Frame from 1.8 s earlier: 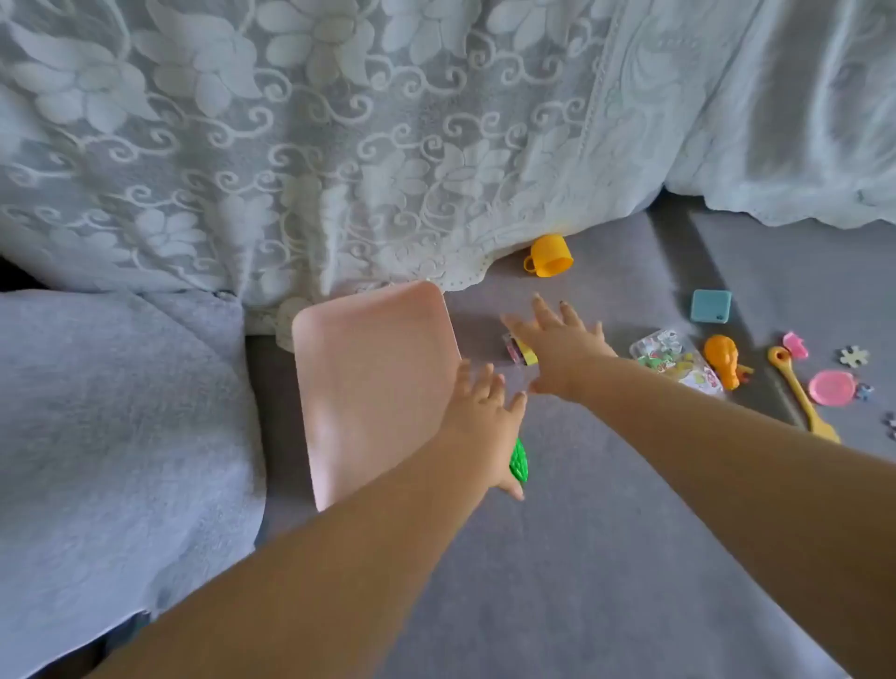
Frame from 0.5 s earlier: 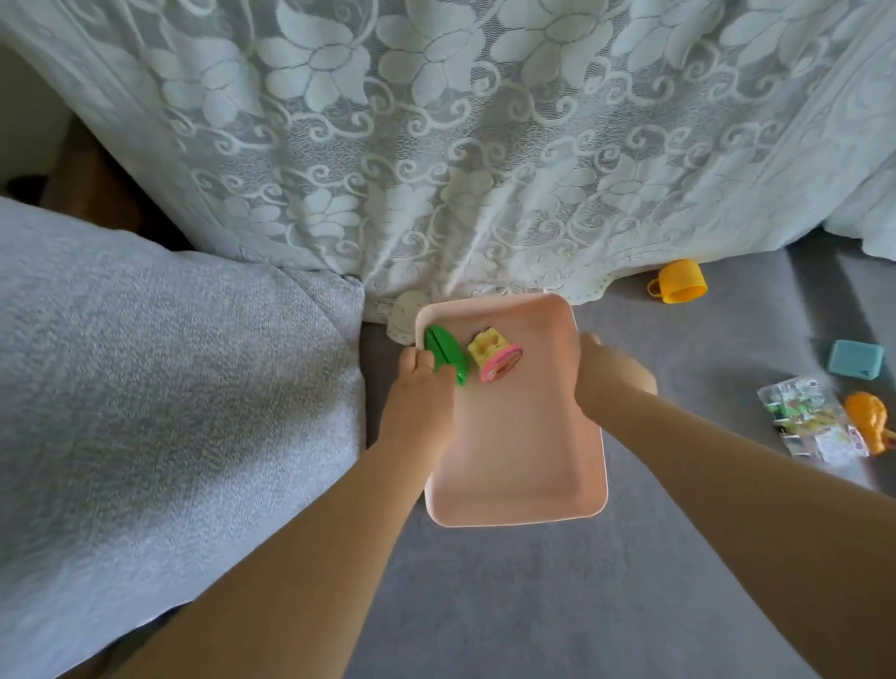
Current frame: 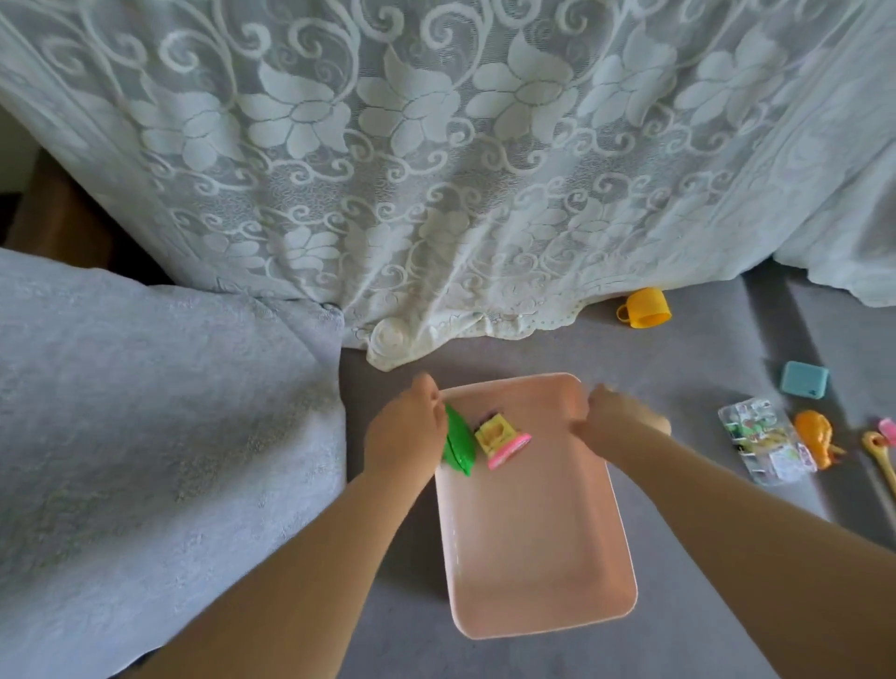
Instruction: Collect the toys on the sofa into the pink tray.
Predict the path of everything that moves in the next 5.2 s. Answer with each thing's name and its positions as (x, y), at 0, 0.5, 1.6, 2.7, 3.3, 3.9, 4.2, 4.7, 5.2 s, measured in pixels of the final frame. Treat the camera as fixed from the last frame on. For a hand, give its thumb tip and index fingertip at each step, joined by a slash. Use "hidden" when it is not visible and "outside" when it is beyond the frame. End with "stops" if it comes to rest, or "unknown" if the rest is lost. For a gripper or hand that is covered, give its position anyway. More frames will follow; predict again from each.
pink tray: (532, 504) (536, 507) (526, 497) (672, 495) (672, 495) (672, 495) (672, 495) (672, 495) (685, 497)
yellow toy cup: (647, 308) (647, 298) (695, 442) stops
orange toy drumstick: (813, 435) (813, 435) (813, 435) (837, 429) outside (816, 544) (854, 543) stops
clear plastic box with stickers: (766, 441) (766, 441) (766, 441) (802, 444) (847, 438) (693, 534) (708, 531) (703, 533) (699, 535)
left hand: (437, 392)/(434, 392) (411, 359)/(404, 326) (487, 459)/(494, 423) (803, 477)/(796, 391) (843, 483)/(844, 381) (703, 570)/(696, 471) (720, 575)/(712, 474) (741, 520)/(730, 450) (784, 510)/(763, 487)
right hand: (585, 414)/(600, 401) (631, 344)/(628, 304) (604, 446)/(596, 432) (824, 437)/(819, 409) (846, 432)/(852, 405) (750, 516)/(745, 470) (804, 510)/(806, 486) (851, 529)/(828, 496) (874, 527)/(850, 503)

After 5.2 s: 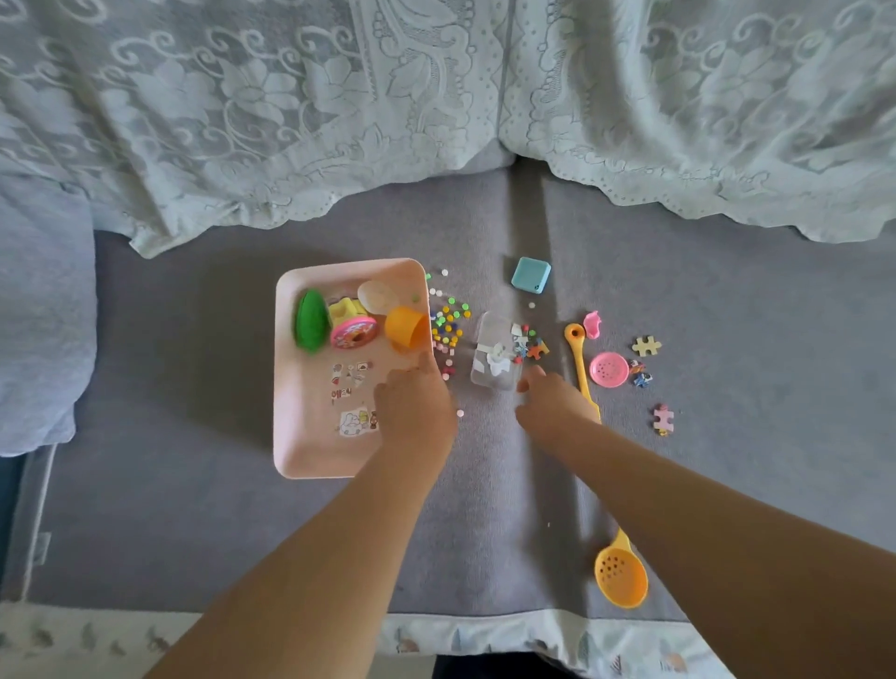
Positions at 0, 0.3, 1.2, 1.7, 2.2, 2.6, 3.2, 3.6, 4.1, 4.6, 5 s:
pink tray: (356, 368) (343, 365) (327, 361) (327, 361) (327, 361) (327, 361) (327, 361) (327, 361) (327, 361) (322, 362) (283, 351)
clear plastic box with stickers: (356, 399) (356, 399) (326, 380) (331, 369) (355, 309) (391, 325) (376, 328) (377, 329) (433, 344) (438, 339) (401, 346)
clear plastic lid with stickers: (494, 353) (489, 353) (477, 310) (494, 303) (507, 318) (497, 368) (492, 390) stops
small colorful beads: (448, 325) (448, 325) (448, 325) (448, 325) (448, 325) (448, 325) (445, 324) (448, 345) (479, 299) (446, 333) (444, 343)
left hand: (432, 381)/(426, 362) (409, 383)/(409, 354) (343, 407)/(308, 393) (366, 380)/(304, 349) (343, 301)/(369, 296) (375, 315)/(418, 314) (366, 323)/(394, 315) (366, 322)/(396, 312) (427, 326)/(441, 326) (425, 332)/(423, 326) (384, 333)/(380, 328)
right hand: (528, 403)/(525, 385) (491, 385)/(495, 368) (488, 321)/(483, 322) (514, 354)/(498, 350) (520, 370)/(499, 343) (492, 392)/(480, 371) (438, 337)/(446, 298) (451, 325)/(445, 322) (479, 289)/(475, 286) (444, 318)/(441, 315) (438, 277)/(426, 257)

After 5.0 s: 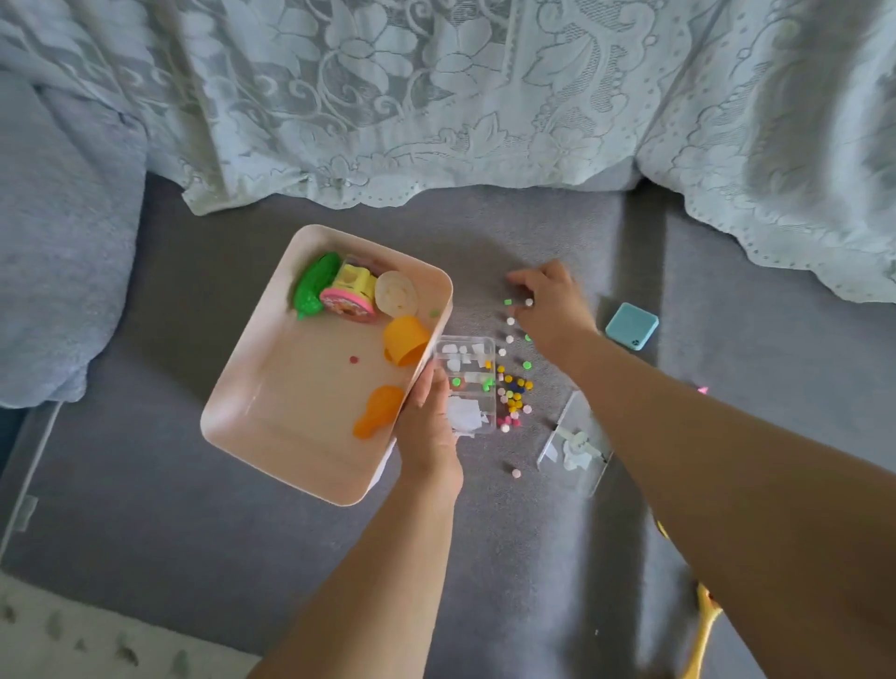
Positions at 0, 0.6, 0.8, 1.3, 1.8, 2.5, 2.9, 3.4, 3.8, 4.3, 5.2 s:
clear plastic box with stickers: (466, 385) (453, 398) (454, 404) (451, 415) stops
small colorful beads: (514, 388) (509, 380) (508, 388) (503, 412) (505, 411) (530, 413) (532, 410) (466, 414) (489, 427) (514, 427) (516, 424)
left hand: (446, 361)/(441, 353) (431, 379)/(430, 370) (431, 395)/(430, 380) (441, 425)/(424, 393) (501, 433)/(492, 400) (503, 418)/(507, 408) (490, 454)/(503, 447) (435, 421)/(443, 419) (489, 442)/(478, 419) (494, 446)/(493, 397) (493, 415)/(508, 411)
right hand: (518, 305)/(508, 278) (495, 396)/(495, 363) (500, 380)/(500, 370) (493, 367)/(490, 362) (532, 411)/(533, 377) (526, 410)/(525, 399) (528, 415)/(527, 405) (475, 392)/(462, 386) (500, 376)/(485, 365) (522, 430)/(518, 384) (513, 422)/(508, 407)

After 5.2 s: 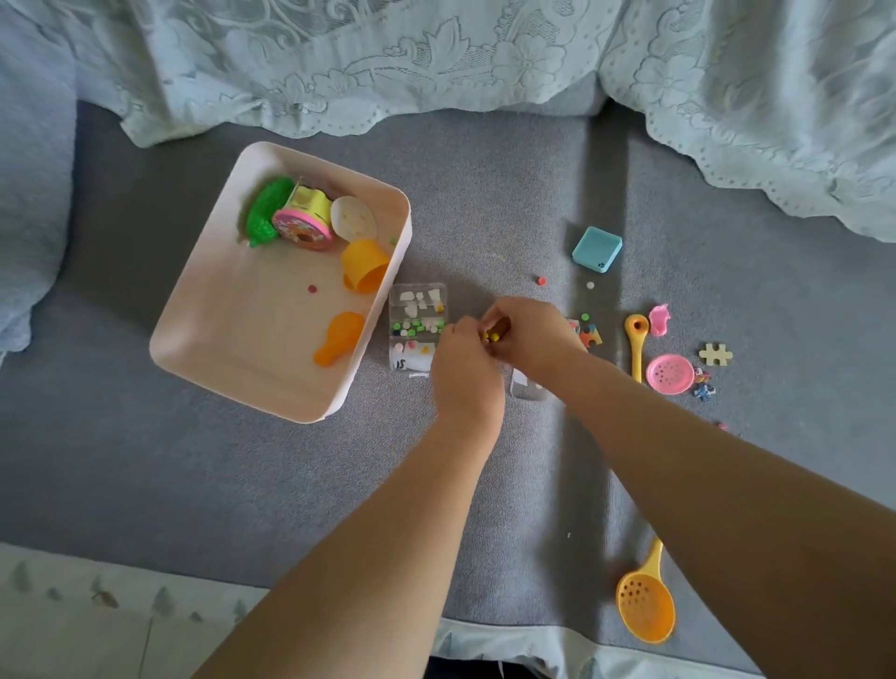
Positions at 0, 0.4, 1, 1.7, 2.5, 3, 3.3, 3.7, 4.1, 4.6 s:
small colorful beads: (490, 336) (435, 316) (474, 340) (484, 344) (420, 332) stops
left hand: (468, 338)/(482, 335) (417, 320)/(427, 312) (454, 347)/(459, 339) (457, 346)/(475, 342) (457, 383)/(464, 371) (473, 345)/(476, 341) (462, 343)/(470, 338) (427, 321)/(427, 320) (461, 318)/(467, 296) (542, 313)/(560, 308)
right hand: (487, 345)/(483, 331) (436, 323)/(426, 312) (489, 346)/(472, 320) (478, 347)/(474, 343) (491, 372)/(483, 367) (547, 291)/(538, 277) (554, 273)/(550, 263) (469, 305)/(458, 294) (537, 296)/(520, 281) (603, 289)/(594, 273)

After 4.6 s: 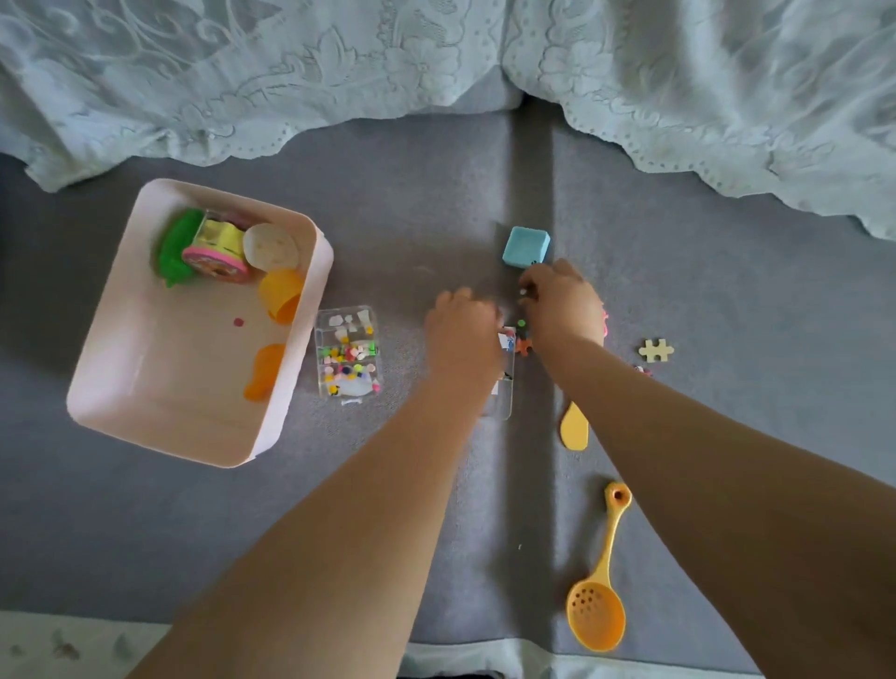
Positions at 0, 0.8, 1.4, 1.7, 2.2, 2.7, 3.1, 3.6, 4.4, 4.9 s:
yellow toy cup: (281, 295) (281, 295) (281, 295) (281, 295) (269, 293) (255, 299) (166, 310) stops
cream round toy slice: (270, 248) (270, 248) (270, 248) (270, 248) (270, 248) (270, 248) (270, 248) (270, 248) (260, 326) (199, 343)
left hand: (475, 325)/(494, 317) (501, 325)/(505, 328) (337, 362)/(347, 358) (279, 342)/(297, 335) (230, 319)/(228, 311) (218, 331)/(226, 331) (210, 341)/(219, 349) (248, 318)/(243, 322) (239, 355)/(262, 331) (205, 361)/(223, 337)
right hand: (538, 293)/(529, 276) (534, 315)/(528, 308) (362, 352)/(358, 341) (310, 324)/(310, 320) (271, 326)/(269, 318) (271, 292)/(272, 274) (184, 320)/(204, 273) (307, 257)/(309, 245) (257, 287)/(266, 278) (285, 328)/(291, 308)

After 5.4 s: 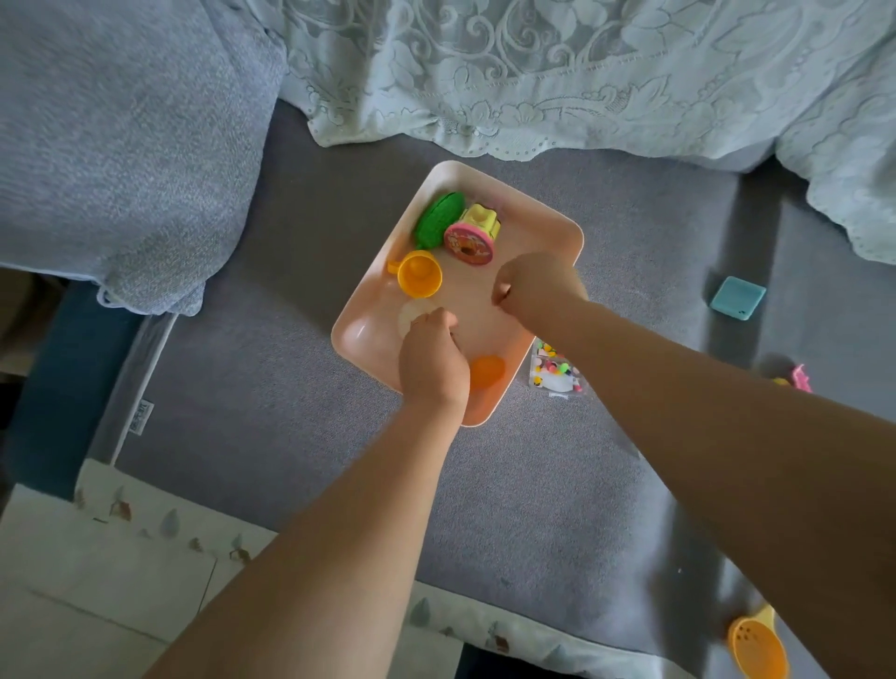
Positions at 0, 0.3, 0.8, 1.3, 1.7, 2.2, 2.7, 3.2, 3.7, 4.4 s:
clear plastic box with stickers: (557, 368) (557, 368) (566, 355) (569, 352) (633, 368) (638, 362) (638, 362) (632, 368) (628, 368) (622, 366)
clear plastic lid with stickers: (671, 421) (671, 421) (671, 421) (675, 423) (672, 425) (703, 374) (673, 353) (631, 361) (625, 365) (620, 363)
small colorful beads: (554, 368) (554, 368) (554, 368) (567, 360) (629, 376) (637, 372) (634, 376) (631, 380) (625, 380) (620, 377)
left hand: (444, 330)/(453, 315) (519, 327)/(520, 326) (545, 377)/(547, 353) (547, 375)/(543, 357) (617, 396)/(611, 384) (696, 395)/(679, 392) (642, 364)/(654, 357) (592, 372)/(627, 349) (580, 374)/(597, 365) (583, 361)/(599, 358)
right hand: (506, 297)/(498, 295) (573, 292)/(560, 287) (610, 340)/(591, 325) (689, 386)/(675, 373) (695, 417)/(713, 400) (719, 373)/(706, 376) (687, 354)/(694, 353) (637, 358)/(647, 355) (634, 355)/(649, 351) (631, 348)/(629, 360)

